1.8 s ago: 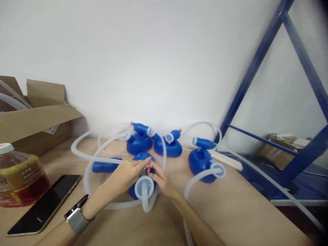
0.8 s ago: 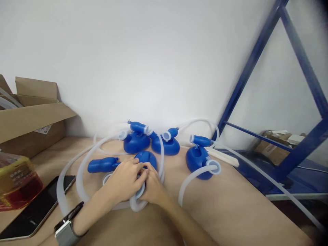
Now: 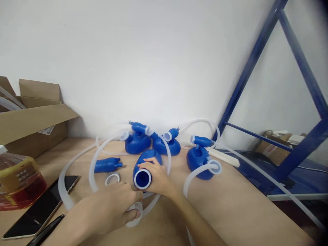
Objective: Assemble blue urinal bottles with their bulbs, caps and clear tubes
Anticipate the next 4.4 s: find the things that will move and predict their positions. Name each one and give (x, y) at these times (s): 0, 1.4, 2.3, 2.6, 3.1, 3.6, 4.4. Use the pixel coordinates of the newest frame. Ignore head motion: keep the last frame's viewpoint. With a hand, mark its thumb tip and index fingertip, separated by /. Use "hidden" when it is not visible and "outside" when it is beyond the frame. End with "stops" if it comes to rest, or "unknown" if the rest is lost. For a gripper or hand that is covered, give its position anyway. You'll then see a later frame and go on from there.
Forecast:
blue urinal bottle: (148, 166) (160, 169) (152, 178) (149, 178) (142, 181) stops
blue bulb with handle: (108, 165) (108, 165) (110, 164) (91, 153) (151, 156) (154, 162) (140, 167)
clear tube with funnel cap: (169, 156) (171, 199) stops
white sealing ring: (142, 179) (145, 173) (98, 147) (83, 139) (127, 143) (135, 156) (126, 172)
left hand: (136, 204)/(138, 204) (144, 177)/(138, 180) (108, 160)/(99, 161) (96, 140)/(89, 140) (132, 149)/(135, 144) (141, 165)/(142, 162) (148, 178)/(147, 150)
right hand: (138, 188)/(137, 169) (142, 177)/(142, 167) (137, 178)/(140, 159) (142, 169)/(145, 155) (151, 178)/(155, 148) (154, 176)/(154, 149) (149, 181)/(146, 154)

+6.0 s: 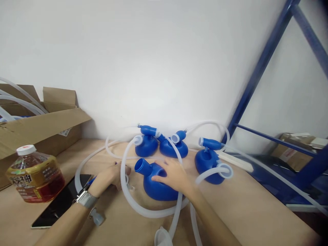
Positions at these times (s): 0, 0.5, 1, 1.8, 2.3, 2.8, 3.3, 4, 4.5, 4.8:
blue urinal bottle: (160, 183) (161, 184) (160, 183) (163, 180) (165, 172) (165, 186) stops
blue bulb with handle: (93, 182) (103, 178) (103, 178) (103, 178) (103, 178) (98, 162) (92, 142) (152, 161) (157, 169) (147, 162)
white sealing ring: hidden hidden (119, 165) (119, 165) (119, 165) (118, 153) (118, 140) hidden hidden hidden
white sealing ring: hidden (126, 178) (132, 164) (144, 160) (143, 157) (143, 154) stops
translucent cap with strap: (128, 184) (128, 184) (128, 184) (128, 184) (128, 184) (128, 184) (120, 181) (178, 164) (182, 171) (171, 164)
left hand: (123, 183)/(131, 172) (129, 178)/(129, 173) (134, 170)/(131, 168) (149, 169)/(149, 156) (151, 166)/(154, 156) unknown
right hand: (151, 177)/(153, 162) (152, 176)/(154, 162) (152, 176)/(154, 163) (153, 178)/(152, 162) (153, 178)/(153, 162) (143, 176)/(143, 169) (137, 171)/(136, 176) (176, 140)/(174, 140) (173, 139)/(159, 137) (168, 142)/(162, 142)

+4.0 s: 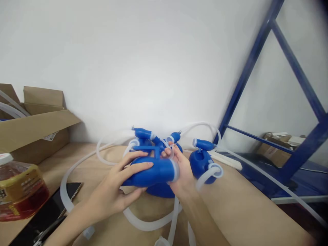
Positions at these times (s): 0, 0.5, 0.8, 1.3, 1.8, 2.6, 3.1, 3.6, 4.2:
blue bulb with handle: (150, 172) (156, 180) (143, 174) (138, 177) (134, 177) (141, 177) (132, 177) (141, 184) (135, 200)
translucent cap with strap: (175, 169) (181, 181) (171, 172) (170, 173) (167, 172) (163, 174) (165, 170) (171, 177) (169, 184)
left hand: (143, 184)/(152, 166) (148, 197)/(162, 193) (139, 186)/(154, 181) (134, 183)/(152, 179) (133, 182)/(152, 177) (135, 184)/(152, 179) (133, 181)/(153, 180) (138, 191)/(156, 190) (137, 195)/(152, 183)
right hand: (171, 143)/(170, 143) (169, 143)/(155, 140) (164, 146)/(157, 146) (167, 153)/(157, 150) (163, 154)/(157, 152) (159, 160)/(148, 147) (157, 155)/(152, 148) (162, 160)/(159, 156) (157, 159)/(154, 160)

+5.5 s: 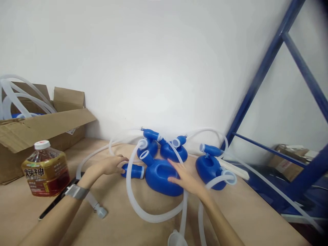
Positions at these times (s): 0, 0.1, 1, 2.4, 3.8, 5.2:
blue urinal bottle: (163, 178) (163, 177) (171, 173) (166, 187) (167, 188) (164, 190)
clear tube with funnel cap: (184, 205) (184, 205) hidden (80, 131) (77, 133) (78, 128)
left hand: (126, 168)/(128, 162) (125, 160)/(124, 159) unknown
right hand: (168, 177)/(167, 158) (169, 176)/(168, 158) (234, 178)/(217, 170) (165, 194)/(160, 166) (160, 158)/(157, 165) (153, 167)/(150, 165)

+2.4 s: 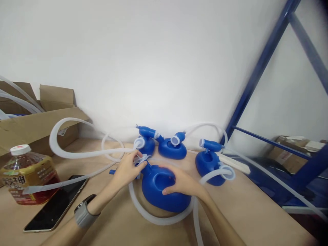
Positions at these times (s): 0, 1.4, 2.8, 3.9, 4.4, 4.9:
blue urinal bottle: (164, 188) (164, 188) (161, 192) (165, 179) stops
clear tube with funnel cap: (55, 133) (55, 135) (59, 130) (68, 125) (71, 121) (77, 119)
left hand: (145, 161)/(142, 157) (149, 163)/(147, 154) (148, 159)/(148, 155) (95, 166)/(104, 158) (104, 146)/(111, 144) (118, 141)/(117, 140)
right hand: (163, 196)/(157, 166) (157, 157)/(155, 164) (150, 167)/(148, 164) (162, 163)/(163, 153) (161, 161)/(162, 153) (130, 181)/(128, 164)

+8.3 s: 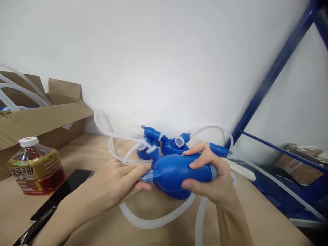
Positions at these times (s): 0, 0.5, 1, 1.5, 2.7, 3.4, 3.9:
blue bulb with handle: (182, 172) (184, 164) (192, 167) (193, 168) (202, 163) (203, 160) (210, 160)
clear tube with funnel cap: (97, 118) (89, 117) (91, 119) (95, 118) (95, 119) (96, 119) (98, 118)
translucent cap with strap: (214, 171) (217, 164) (224, 166) (222, 167) (229, 163) (230, 161) (236, 161)
left hand: (150, 185)/(150, 173) (147, 171)/(147, 170) (152, 166)/(143, 185) (157, 172)/(146, 187) (131, 168)/(135, 166) (137, 179)/(137, 178) (152, 166)/(146, 164)
right hand: (180, 182)/(190, 169) (184, 171)/(192, 156) (193, 177)/(197, 158) (196, 181)/(197, 159) (204, 168)/(206, 152) (203, 164)/(206, 150) (207, 164)/(213, 145)

